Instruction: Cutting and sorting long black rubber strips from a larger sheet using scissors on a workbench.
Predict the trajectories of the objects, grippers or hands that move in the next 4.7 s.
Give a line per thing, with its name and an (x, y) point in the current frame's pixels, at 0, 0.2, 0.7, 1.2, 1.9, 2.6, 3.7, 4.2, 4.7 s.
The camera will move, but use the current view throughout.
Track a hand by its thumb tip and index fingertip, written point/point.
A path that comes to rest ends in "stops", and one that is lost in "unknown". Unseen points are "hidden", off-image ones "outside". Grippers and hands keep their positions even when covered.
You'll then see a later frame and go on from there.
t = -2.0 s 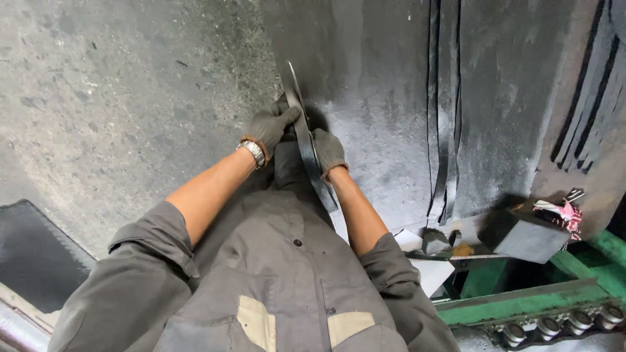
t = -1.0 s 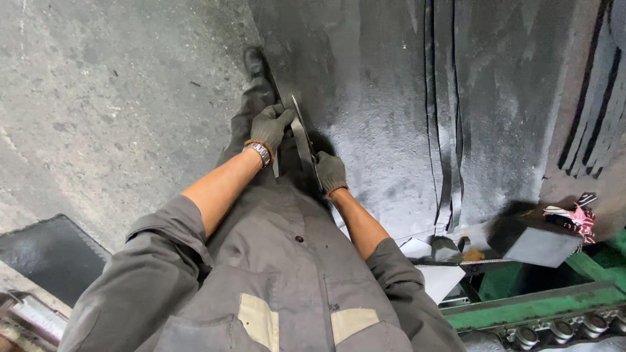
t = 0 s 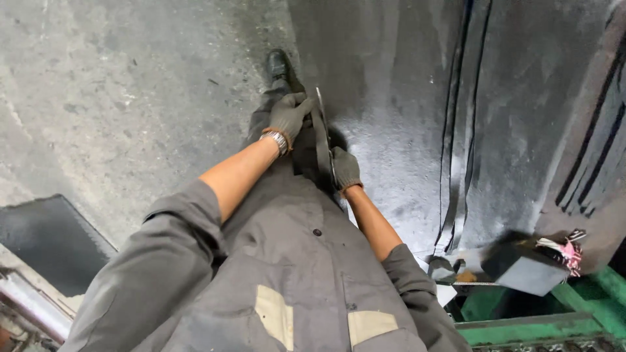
large metal scissors: (328, 140) (328, 139) (328, 140) (324, 112) (320, 114) (317, 88) (318, 85) (315, 67) (312, 48)
long black rubber strip: (322, 152) (322, 151) (320, 145) (318, 136) (315, 124) (310, 113) (310, 95) (305, 82) (304, 69)
left hand: (310, 101)/(310, 101) (311, 98)/(307, 96) (312, 96)/(311, 97) (313, 96)/(313, 100) (309, 67)/(307, 67) (310, 67)/(309, 75) (302, 36)/(301, 38) (300, 29)/(300, 37) outside/(294, 8)
right hand: (326, 152)/(331, 155) (324, 149)/(330, 155) (326, 150)/(331, 155) (322, 127)/(326, 133) (320, 125)/(324, 132) (315, 104)/(325, 111) (315, 98)/(321, 105) (311, 79)/(321, 94) (307, 62)/(317, 75)

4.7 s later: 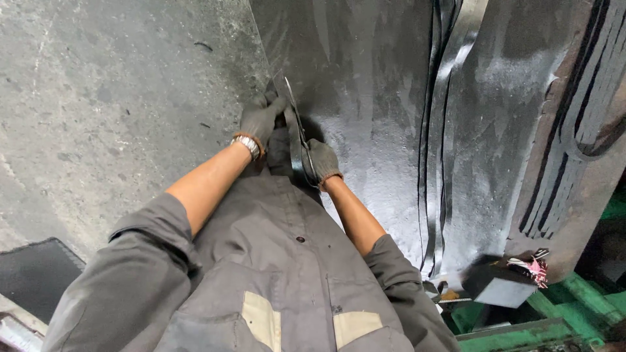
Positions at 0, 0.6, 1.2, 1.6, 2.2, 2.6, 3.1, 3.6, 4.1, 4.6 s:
large metal scissors: (301, 131) (300, 133) (294, 104) (294, 109) (291, 88) (290, 79) (287, 77) (286, 78) (283, 49) (278, 47)
long black rubber strip: (296, 156) (297, 151) (292, 134) (291, 131) (290, 121) (291, 116) (286, 111) (280, 104) (281, 90) (276, 83)
left hand: (286, 103)/(285, 107) (281, 88)/(283, 94) (281, 87)/(282, 93) (272, 48)/(274, 57) (270, 54)/(273, 61) (272, 55)/(274, 63) (261, 17)/(262, 25) (260, 15)/(260, 21) (261, 18)/(263, 35) outside
right hand: (298, 145)/(307, 151) (297, 145)/(306, 152) (294, 123)/(302, 127) (293, 121)/(299, 128) (293, 106)/(299, 112) (288, 96)/(297, 103) (283, 93)/(292, 101) (287, 92)/(293, 100) (281, 65)/(289, 73) (278, 63)/(286, 72)

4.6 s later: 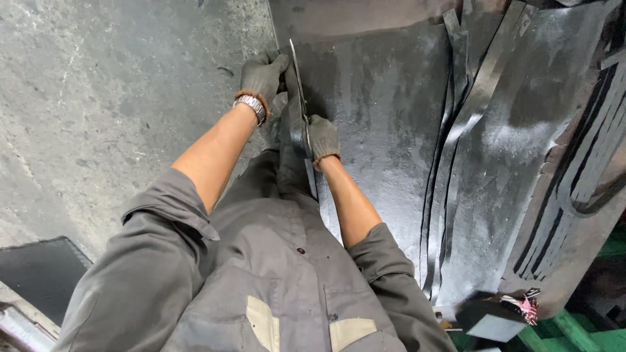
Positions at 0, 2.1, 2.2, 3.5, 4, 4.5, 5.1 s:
large metal scissors: (303, 102) (351, 125) stops
long black rubber strip: (301, 142) (317, 150) (364, 190) (414, 209) (415, 204) (414, 202) (432, 206)
right hand: (303, 119)/(309, 124) (349, 340)/(354, 347) outside (388, 271)/(386, 271) (390, 266)/(386, 269) stops

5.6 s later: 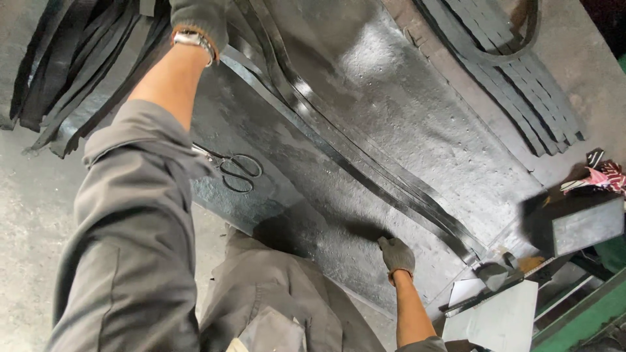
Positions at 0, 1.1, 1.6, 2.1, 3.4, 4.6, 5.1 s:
large metal scissors: (217, 160) (217, 160) (217, 160) (217, 160) (235, 181) (381, 342) (437, 342)
long black rubber strip: (344, 164) (347, 164) hidden hidden outside stops
left hand: (223, 9)/(220, 18) (252, 39)/(259, 28) unknown
right hand: (381, 239)/(389, 243) (382, 235)/(387, 243) (380, 234)/(387, 242) (381, 233)/(387, 242) (349, 313)/(357, 312) (390, 350)/(397, 336) outside/(452, 350)

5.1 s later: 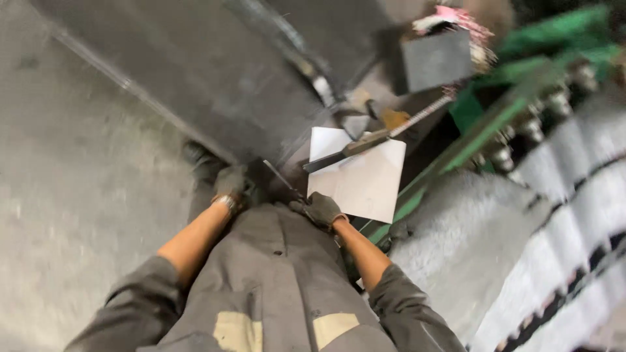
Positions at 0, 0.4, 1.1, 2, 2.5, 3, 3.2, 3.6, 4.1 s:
large metal scissors: (292, 190) (311, 203) (300, 195) (290, 189) (289, 188) (293, 190) (290, 189) (277, 176) (275, 174)
left hand: (244, 169)/(237, 176) (248, 172)/(243, 172) (262, 171)/(262, 172) (264, 174)/(260, 175) (264, 175)/(264, 175) (262, 175)/(260, 174) (262, 175)/(261, 174) stops
right hand: (293, 207)/(312, 205) (310, 213)/(328, 214) (299, 206)/(315, 210) (288, 198)/(300, 204) (287, 201)/(302, 203) (290, 204)/(301, 200) (287, 202)/(301, 201) (275, 189)/(291, 193) (273, 187)/(291, 191)

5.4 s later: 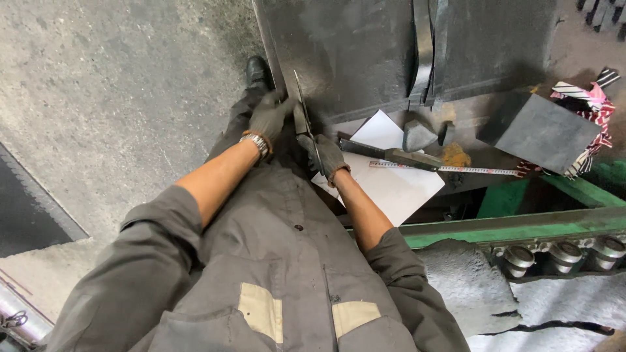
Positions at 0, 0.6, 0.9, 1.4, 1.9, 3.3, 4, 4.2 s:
large metal scissors: (307, 122) (311, 134) (312, 142) (308, 126) (308, 129) (304, 106) (301, 105) (301, 100)
long black rubber strip: (299, 117) (301, 120) (299, 120) (300, 119) (298, 119) (295, 110) (292, 104) (293, 100)
left hand: (297, 107)/(286, 99) (297, 94)/(284, 70) (296, 96)/(281, 72) (295, 95)/(281, 73) (295, 95)/(284, 72) (286, 70)/(275, 56) (284, 60)/(268, 37) (285, 59)/(276, 34)
right hand: (299, 137)/(312, 150) (301, 145)/(312, 159) (302, 155)/(313, 166) (300, 139)/(313, 153) (298, 141)/(311, 152) (304, 124)/(307, 129) (305, 123)/(309, 128) (300, 118)/(307, 121)

